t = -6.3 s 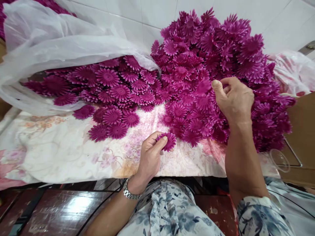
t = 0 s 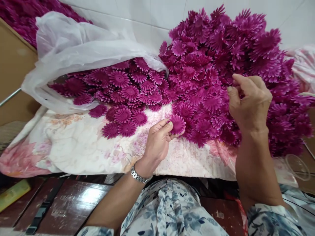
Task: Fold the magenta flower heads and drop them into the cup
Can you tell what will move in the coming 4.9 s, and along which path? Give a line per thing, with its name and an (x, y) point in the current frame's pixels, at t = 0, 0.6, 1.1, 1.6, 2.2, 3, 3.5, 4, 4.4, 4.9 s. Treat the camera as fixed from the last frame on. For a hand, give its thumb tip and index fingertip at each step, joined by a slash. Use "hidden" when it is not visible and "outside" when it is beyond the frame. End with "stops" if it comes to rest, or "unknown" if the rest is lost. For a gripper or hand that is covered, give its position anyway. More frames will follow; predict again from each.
stack of magenta flower heads: (177, 125) (180, 123) (181, 122) (181, 125) (180, 123) (184, 127) (184, 129) (182, 126) (182, 126) (186, 129)
left hand: (176, 122)/(175, 122) (184, 121)/(182, 121) (182, 118)/(180, 122) (184, 121)/(183, 122) (180, 120)/(180, 123) (181, 124)/(178, 121) (183, 124)/(182, 124) (181, 121)/(178, 124) (181, 123)/(179, 123) (183, 126)/(183, 123)
right hand: (232, 86)/(231, 78) (183, 121)/(183, 124) (211, 104)/(215, 92) (185, 121)/(183, 122) (210, 107)/(206, 112) (181, 128)/(185, 126) (184, 123)/(191, 132) (220, 94)/(235, 76) (229, 95)/(225, 96) (183, 128)/(184, 122)

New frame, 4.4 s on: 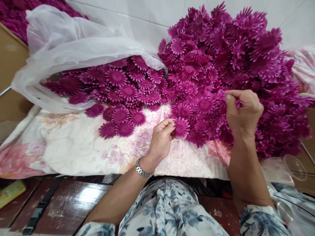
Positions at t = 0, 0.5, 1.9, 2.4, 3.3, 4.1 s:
stack of magenta flower heads: (181, 127) (185, 130) (178, 137) (175, 135) (176, 136) (180, 136)
left hand: (179, 124)/(177, 124) (182, 127)/(181, 123) (181, 134)/(177, 135) (174, 133)/(169, 137) (175, 134)/(173, 135) (185, 142)/(183, 144)
right hand: (229, 95)/(225, 97) (182, 129)/(183, 123) (178, 135)/(180, 138) (205, 117)/(204, 119) (178, 138)/(178, 127) (187, 139)/(185, 129)

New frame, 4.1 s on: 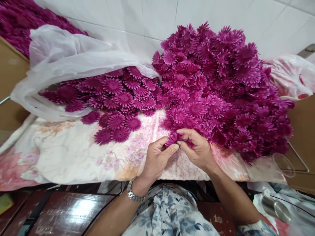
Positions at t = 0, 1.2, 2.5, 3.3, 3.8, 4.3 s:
stack of magenta flower heads: (173, 139) (171, 145) (174, 148) (181, 140) (177, 136) (174, 144)
left hand: (178, 145)/(176, 146) (174, 140)/(172, 145) (173, 144)/(172, 153) (178, 143)/(175, 138) (178, 139)/(174, 138) (174, 139)/(169, 149)
right hand: (180, 142)/(178, 132) (180, 144)/(176, 138) (172, 148)/(175, 146) (187, 137)/(185, 141) (208, 126)/(206, 122) (185, 140)/(182, 141)

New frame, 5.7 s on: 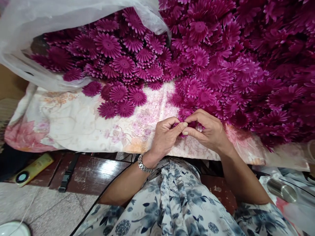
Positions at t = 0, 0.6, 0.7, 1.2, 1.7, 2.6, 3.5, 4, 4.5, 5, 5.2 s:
stack of magenta flower heads: (182, 129) (187, 126) (186, 126) (183, 127) (187, 128) (185, 129) (185, 126) (184, 129) (188, 130) (188, 119) (203, 105)
magenta flower head: hidden hidden hidden hidden hidden hidden (213, 111) (205, 117) (196, 125) (224, 110) (276, 86)
left hand: (187, 123)/(182, 131) (188, 121)/(180, 133) (187, 120)/(182, 131) (187, 120)/(182, 132) (188, 120)/(181, 134) (189, 124)/(182, 133) (188, 125)/(185, 131) (190, 125)/(184, 133) (188, 125)/(183, 139) (190, 123)/(189, 124) (206, 106)/(207, 106)
right hand: (183, 130)/(186, 126) (196, 118)/(198, 121) (210, 108)/(212, 110) (206, 116)/(198, 107) (191, 125)/(193, 127) (201, 119)/(199, 118) (215, 114)/(217, 114) (206, 119)/(207, 117) (191, 130)/(192, 128) (219, 114)/(222, 107) (264, 89)/(275, 75)

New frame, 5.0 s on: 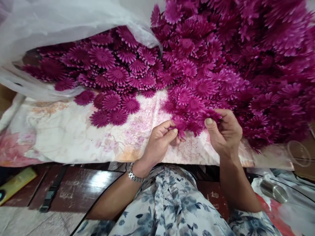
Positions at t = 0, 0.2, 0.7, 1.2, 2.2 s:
stack of magenta flower heads: (179, 127) (190, 114) hidden hidden hidden
magenta flower head: (211, 117) (248, 97) hidden hidden hidden
left hand: (180, 130)/(180, 131) (192, 115)/(193, 115) (187, 93)/(185, 79) (188, 112)/(183, 84) (191, 116)/(190, 78)
right hand: (206, 121)/(209, 115) (240, 100)/(247, 88) (241, 98)/(255, 76) (229, 116)/(234, 101) (207, 115)/(229, 76)

